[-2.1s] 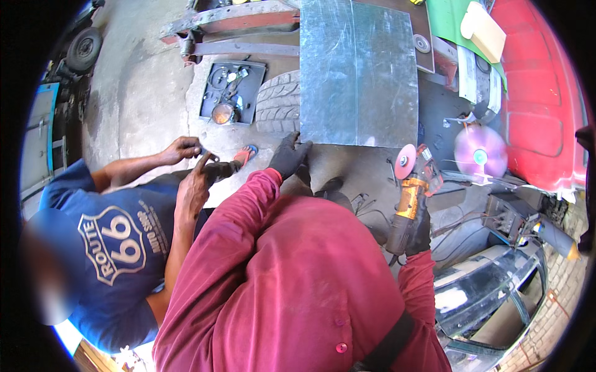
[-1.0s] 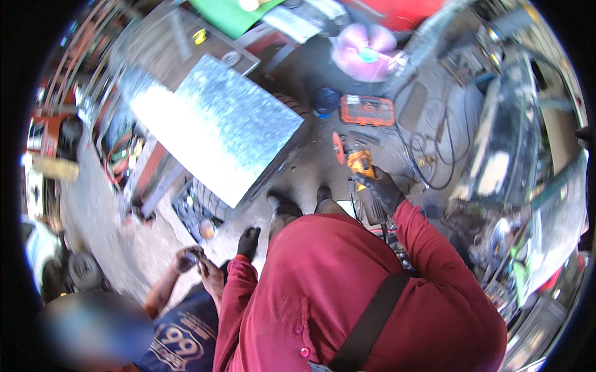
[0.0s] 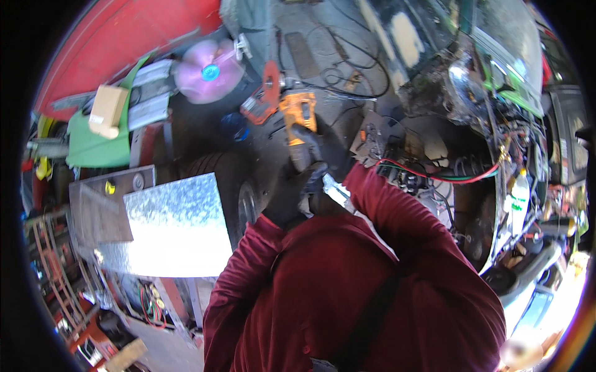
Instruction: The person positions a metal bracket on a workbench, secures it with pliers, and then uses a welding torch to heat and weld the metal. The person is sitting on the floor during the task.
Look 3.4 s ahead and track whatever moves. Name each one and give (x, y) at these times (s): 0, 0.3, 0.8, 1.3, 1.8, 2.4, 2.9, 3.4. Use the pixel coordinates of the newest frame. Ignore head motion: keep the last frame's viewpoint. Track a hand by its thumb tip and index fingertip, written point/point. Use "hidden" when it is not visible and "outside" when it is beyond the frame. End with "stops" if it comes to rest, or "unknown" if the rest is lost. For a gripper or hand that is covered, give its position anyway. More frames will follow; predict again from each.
orange angle grinder: (298, 119) (272, 121) (279, 115) (291, 39) (297, 30) (294, 42) stops
left hand: (320, 166)/(320, 157) (278, 162)/(273, 152) (282, 148)/(278, 145) (284, 60)/(283, 65) (289, 48)/(287, 52) (285, 62)/(284, 64) stops
right hand: (295, 126)/(292, 117) (328, 163)/(327, 141) (430, 241)/(423, 245) (423, 314)/(409, 310) (407, 279)/(415, 278) (454, 214)/(449, 202) (463, 195)/(457, 193) (445, 175)/(446, 171)

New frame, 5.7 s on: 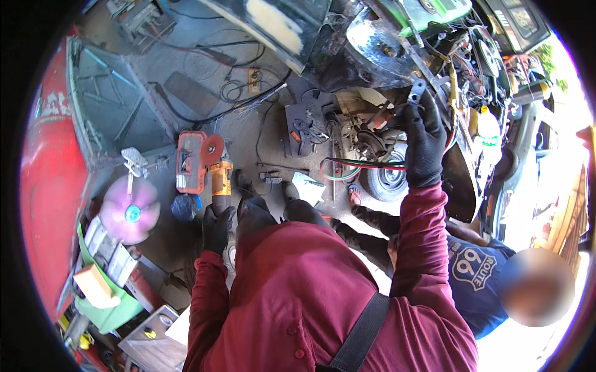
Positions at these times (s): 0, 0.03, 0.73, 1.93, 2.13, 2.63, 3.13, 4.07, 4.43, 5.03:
orange angle grinder: (221, 179) (222, 182) (248, 225) (224, 341) (223, 341) (218, 349) (222, 343) stops
small metal bracket: (416, 92) (411, 92) hidden (252, 243) (242, 251) (244, 248) (276, 240) (245, 211) (263, 193) hidden
brass welding torch with hoses: (453, 88) (453, 88) (453, 88) (453, 88) (453, 88) (453, 88) (453, 88) (452, 79) (449, 78) (473, 100)
left hand: (231, 208)/(225, 207) (233, 212)/(226, 211) (267, 249)/(254, 248) (224, 334)/(234, 335) (223, 332)/(235, 333) (216, 327)/(211, 337) (274, 233)/(268, 217) (242, 212)/(242, 207) (258, 197)/(259, 190) (312, 169)/(310, 153)
right hand: (415, 106)/(419, 86) (407, 107)/(412, 87) (326, 169)/(319, 166) (270, 236)/(262, 214) (262, 243)/(252, 223) (266, 238)/(258, 231) (296, 231)/(287, 222) (434, 96)/(446, 86) (429, 97)/(437, 87) (456, 140)/(468, 126)

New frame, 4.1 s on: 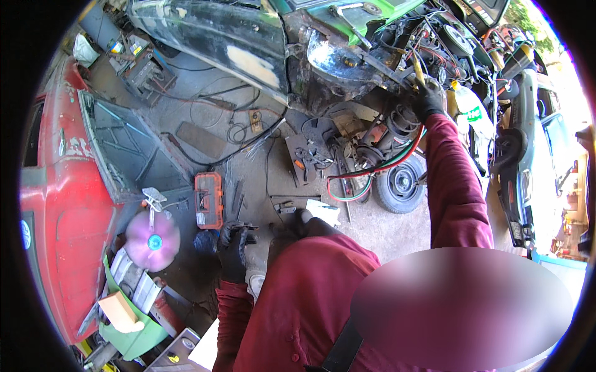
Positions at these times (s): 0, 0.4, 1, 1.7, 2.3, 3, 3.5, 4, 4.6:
small metal bracket: (242, 226) (253, 210) hidden hidden hidden (307, 240) (309, 233) (304, 205) (300, 184)
brass welding torch with hoses: (418, 71) (419, 70) (458, 77) (368, 138) (388, 126) (383, 195) (393, 220) (384, 211) (340, 191)
left hand: (242, 230)/(243, 226) (255, 215)/(255, 209) (296, 183)/(294, 171) (297, 192)/(300, 189) (278, 266)/(280, 267) (306, 243)/(304, 236) (309, 242)/(311, 236) (335, 274)/(339, 268) (298, 189)/(299, 188)
right hand: (405, 92)/(415, 80) (402, 96)/(408, 84) (432, 125)/(439, 107) (382, 185)/(377, 172) (407, 167)/(398, 158) (416, 215)/(412, 209) (415, 243)/(411, 235) (402, 240)/(400, 231) (358, 212)/(357, 206)

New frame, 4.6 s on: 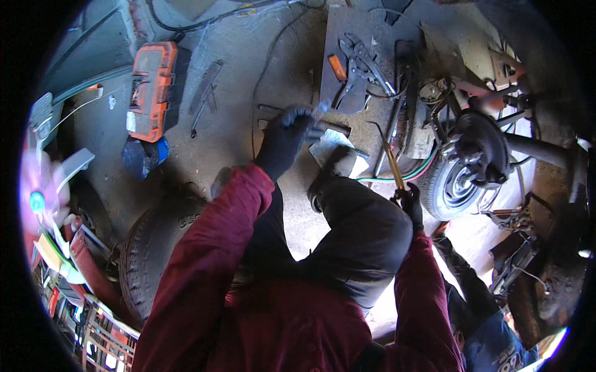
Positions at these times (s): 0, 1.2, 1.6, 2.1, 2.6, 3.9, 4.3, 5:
small metal bracket: (320, 111) (309, 66) (292, 60) (297, 65) (295, 68) (302, 65) (303, 65) (394, 28)
brass welding torch with hoses: (393, 166) (369, 164) stops
locking pliers: (359, 63) (358, 60) (384, 69) (386, 100) (324, 130) (322, 108) (324, 100) (370, 75)
left hand: (310, 120)/(314, 118) (307, 80)/(310, 74) (298, 67)/(310, 58) (287, 58)/(316, 52) (283, 60)/(313, 52) (294, 66)/(318, 58) (301, 67)/(319, 58) (335, 126)/(339, 126)
right hand: (392, 200)/(398, 190) (375, 78)/(387, 65) (421, 96)/(409, 93) (445, 99)/(382, 73) (326, 146)/(322, 106) (319, 126)/(324, 93) (320, 114)/(327, 90) (361, 72)/(353, 68)

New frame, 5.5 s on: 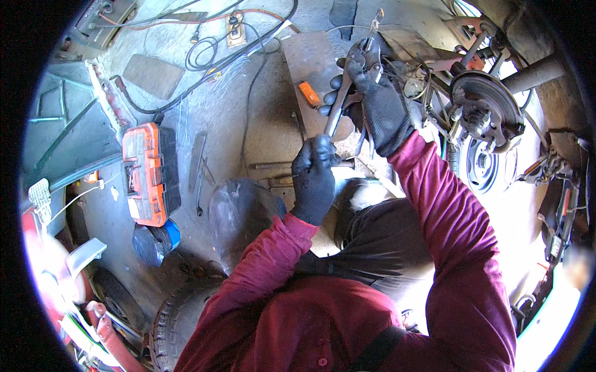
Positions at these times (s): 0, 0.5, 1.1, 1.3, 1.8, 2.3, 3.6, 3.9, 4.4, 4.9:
small metal bracket: (375, 24) (352, 24) (346, 31) (336, 32) (289, 81) (276, 112) (272, 104) (269, 106) (261, 108) (263, 105)
locking pliers: (356, 74) (348, 77) (344, 81) (342, 83) (325, 100) (314, 111) (318, 104) (317, 106) (313, 114) (315, 111)
left hand: (321, 140)/(331, 150) (326, 145)/(343, 159) (323, 149)/(342, 162) (332, 149)/(349, 163) (300, 137)/(310, 135) (288, 129)/(290, 128) (263, 106)/(272, 104) (268, 106)/(279, 101) (263, 107)/(277, 103) (270, 106)/(284, 102)
right hand: (355, 66)/(339, 66) (338, 75)/(331, 81) (335, 79)/(331, 86) (328, 82)/(327, 91) (321, 116)/(326, 107) (324, 118)/(324, 105) (339, 115)/(337, 100) (340, 114)/(337, 101) (335, 123)/(325, 107) (337, 124)/(333, 107)

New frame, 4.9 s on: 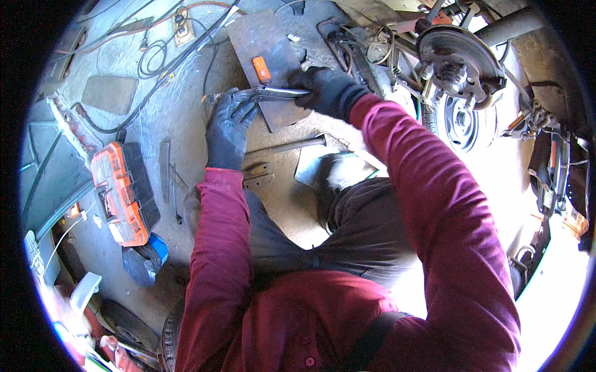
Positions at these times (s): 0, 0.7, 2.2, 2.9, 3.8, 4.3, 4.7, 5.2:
small metal bracket: (215, 98) (141, 129) (141, 202) (138, 163) (221, 90) stops
locking pliers: (272, 93) (215, 114) (194, 189) (196, 140) (273, 82) (276, 76) stops
small flat metal plate with holes: (260, 180) (260, 180) hidden (281, 119) (267, 69) (273, 67) stops
orange lighter: (262, 70) (262, 70) (262, 70) (262, 70) (262, 59) stops
left hand: (223, 98)/(238, 90) (147, 132)/(159, 120) (146, 205)/(154, 193) (142, 164)/(150, 155) (230, 88)/(241, 84) (230, 83)/(238, 77) (177, 97)/(178, 91) (261, 52)/(257, 42)
right hand: (297, 102)/(290, 85) (331, 144)/(327, 134) (276, 184)/(265, 179) (302, 142)/(291, 116) (293, 76)/(285, 59) (304, 91)/(289, 61) (342, 87)/(346, 59) (367, 172)/(372, 154)

